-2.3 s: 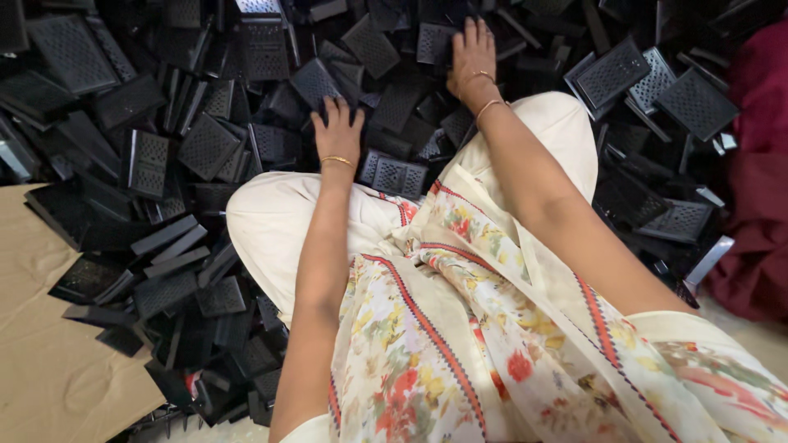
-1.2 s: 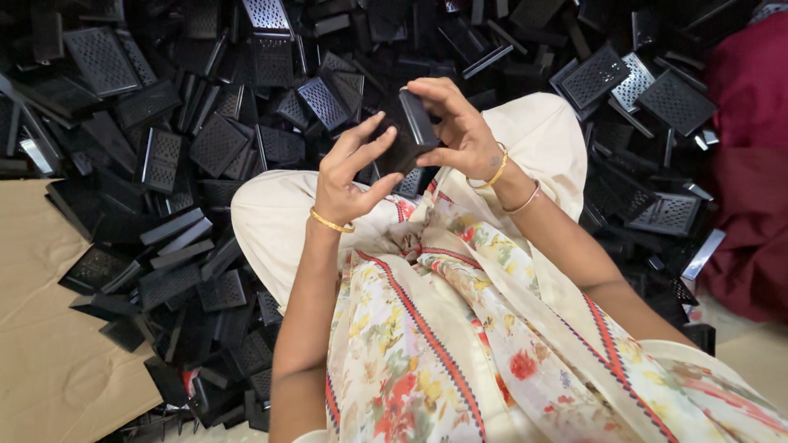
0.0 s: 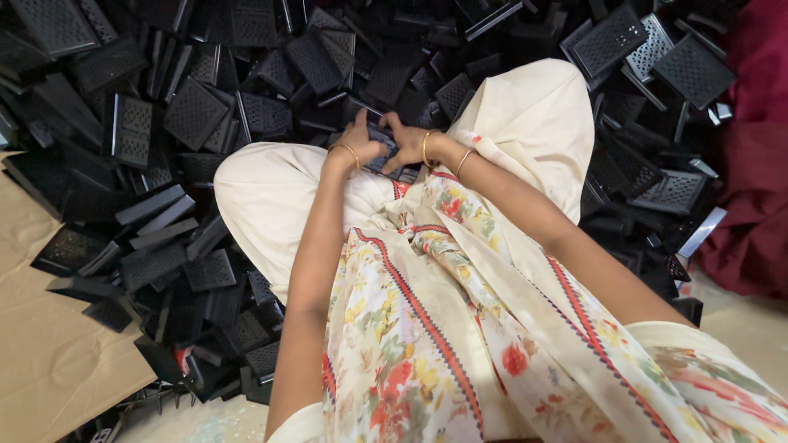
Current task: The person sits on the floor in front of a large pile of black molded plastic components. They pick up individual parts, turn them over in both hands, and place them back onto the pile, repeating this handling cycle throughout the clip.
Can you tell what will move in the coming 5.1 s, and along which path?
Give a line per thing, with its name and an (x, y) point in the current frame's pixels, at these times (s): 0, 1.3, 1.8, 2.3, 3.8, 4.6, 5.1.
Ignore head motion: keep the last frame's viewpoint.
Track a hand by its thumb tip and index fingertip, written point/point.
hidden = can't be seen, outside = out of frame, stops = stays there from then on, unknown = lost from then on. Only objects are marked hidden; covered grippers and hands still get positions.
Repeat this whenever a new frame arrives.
black plastic case: (380, 143) outside hidden hidden hidden hidden hidden
left hand: (384, 154)/(360, 108) (355, 99)/(347, 81) (384, 108)/(382, 94) (383, 111)/(383, 97) (371, 120)/(368, 107) (369, 120)/(372, 108) (363, 118)/(370, 102)
right hand: (384, 175)/(383, 122) (570, 32)/(579, 17) unknown

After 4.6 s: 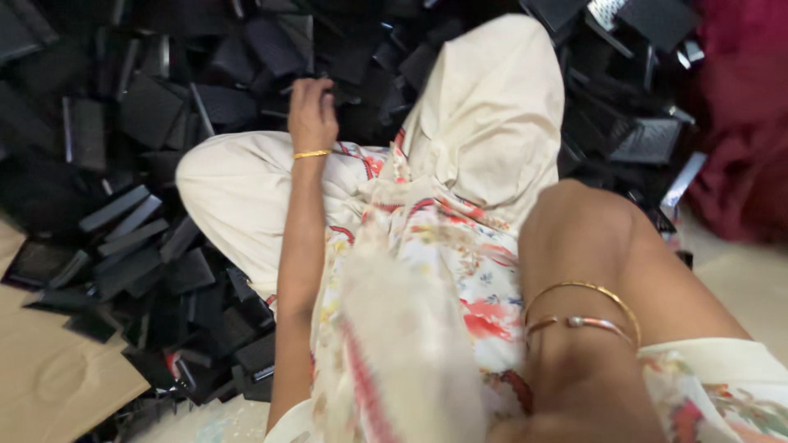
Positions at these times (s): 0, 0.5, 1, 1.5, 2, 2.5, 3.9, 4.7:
black plastic case: hidden hidden hidden hidden (252, 19) (256, 35) (351, 108) (358, 96)
left hand: (327, 97)/(328, 83) (321, 95)/(325, 76) (312, 85)/(308, 68) (297, 58)/(291, 26) (282, 55)/(259, 26) (264, 49)/(252, 31) (359, 136)/(345, 102) (360, 121)/(343, 90)

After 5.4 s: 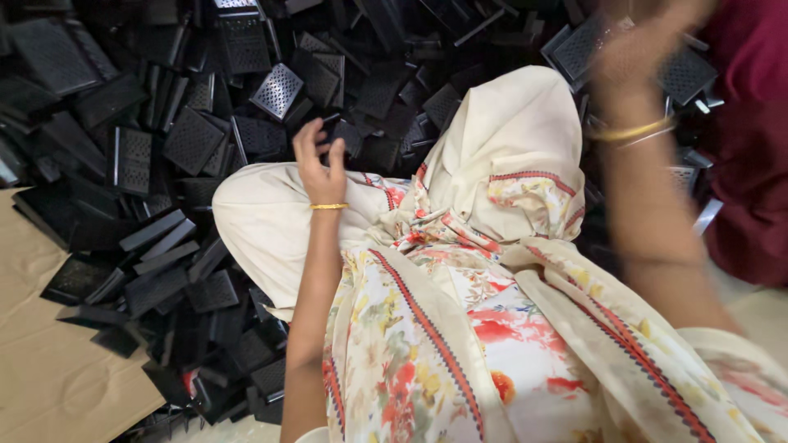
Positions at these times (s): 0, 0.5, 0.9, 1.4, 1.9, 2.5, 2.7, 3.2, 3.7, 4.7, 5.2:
black plastic case: hidden (387, 85) (391, 73) (369, 89) (388, 140) (393, 140) (412, 123) (396, 135) hidden hidden hidden
black plastic case: hidden hidden hidden hidden (376, 76) (376, 76) (376, 76) (376, 76) (368, 66) (397, 151) (377, 144)
left hand: (342, 142)/(326, 122) (363, 112)/(364, 101) (387, 99)/(394, 51) (361, 108)/(355, 87) (391, 136)/(374, 122) (410, 158)/(390, 123) (414, 161)/(398, 129) (383, 145)/(372, 130) (337, 89)/(330, 57) (374, 160)/(362, 133) (397, 177)/(370, 141)

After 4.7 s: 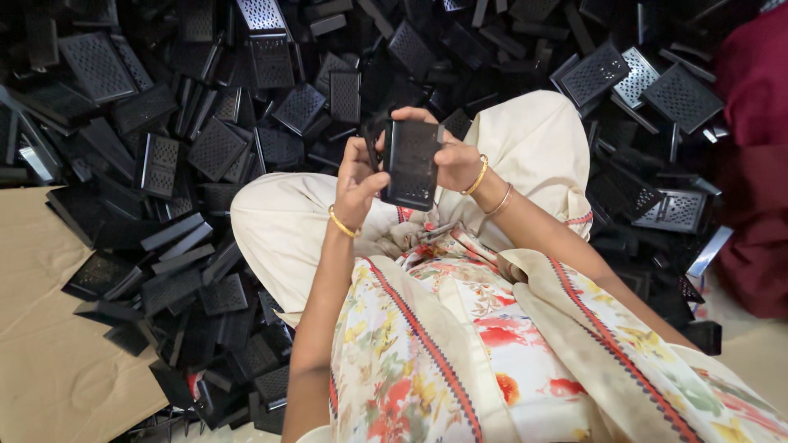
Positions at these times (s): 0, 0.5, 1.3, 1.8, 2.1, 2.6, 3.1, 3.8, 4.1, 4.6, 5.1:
black plastic case: (410, 164) (392, 156) (401, 134) (393, 164) (386, 165) (386, 165) (386, 165) hidden hidden hidden hidden
black plastic case: (345, 96) (345, 96) (345, 96) (345, 96) (345, 96) (343, 75) (324, 59) (379, 95) (387, 117) stops
left hand: (388, 172)/(377, 146) (409, 188)/(385, 153) (395, 167)/(376, 141) (385, 163)/(372, 149) (374, 133)/(363, 124) (368, 103)/(343, 70) (346, 87)/(326, 73) (384, 145)/(362, 103) (393, 165)/(374, 123) (393, 177)/(379, 138) (377, 145)/(359, 123)
right hand: (437, 163)/(396, 116) (421, 168)/(399, 121) (429, 120)/(407, 92) (407, 143)/(413, 118) (405, 94)/(407, 55) (366, 33)/outside (349, 30)/(369, 0) (399, 132)/(396, 57) (403, 153)/(398, 82) (404, 164)/(402, 95) (409, 129)/(407, 94)

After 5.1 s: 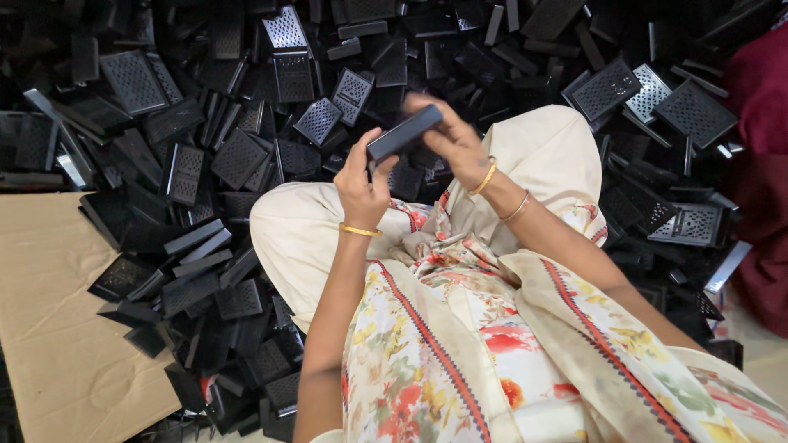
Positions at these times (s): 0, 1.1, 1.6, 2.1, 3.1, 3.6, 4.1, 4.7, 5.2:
black plastic case: (404, 133) (403, 175) (403, 175) (403, 175) hidden hidden hidden hidden hidden
black plastic case: hidden hidden (337, 42) (359, 43) (413, 135) (419, 133) (409, 131) (427, 191) (427, 191)
left hand: (393, 155)/(377, 133) (374, 83)/(366, 49) (366, 49)/(344, 25) (366, 65)/(346, 52) (419, 178)/(400, 133) (424, 178)/(403, 132) (410, 158)/(388, 129) (386, 140)/(379, 134) (400, 72)/(385, 36)
right hand: (424, 140)/(422, 107) (414, 42)/(403, 17) (407, 72)/(404, 37) (450, 105)/(456, 63) (441, 134)/(444, 59) (439, 141)/(439, 63) (432, 124)/(426, 89) (418, 103)/(412, 72) (413, 57)/(397, 32)

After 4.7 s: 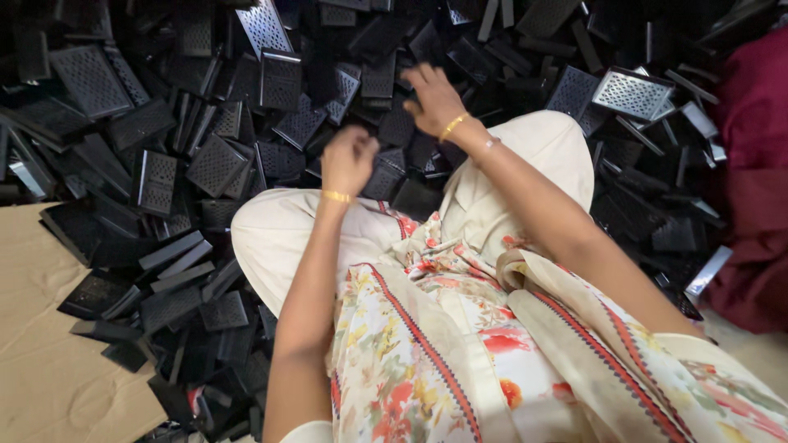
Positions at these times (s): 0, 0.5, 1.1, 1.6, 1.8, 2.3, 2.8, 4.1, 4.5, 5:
black plastic case: hidden hidden (384, 31) (390, 77) (426, 123) (435, 136) (437, 134) (415, 204) stops
black plastic case: hidden hidden hidden hidden hidden hidden hidden (339, 78) (355, 67) (404, 111)
left hand: (375, 150)/(368, 143) (388, 74)/(373, 35) (405, 68)/(400, 22) (410, 102)/(386, 63) (434, 156)/(422, 114) (440, 183)/(431, 141) (439, 181)/(424, 134) (361, 102)/(349, 52) (364, 86)/(333, 52) (405, 156)/(389, 115)
right hand: (408, 110)/(401, 77) (402, 58)/(385, 31) (438, 95)/(437, 60) (463, 132)/(465, 79) (451, 147)/(451, 72) (456, 178)/(450, 92) (456, 139)/(453, 80) (413, 93)/(397, 50) (409, 103)/(407, 52) (428, 145)/(428, 67)

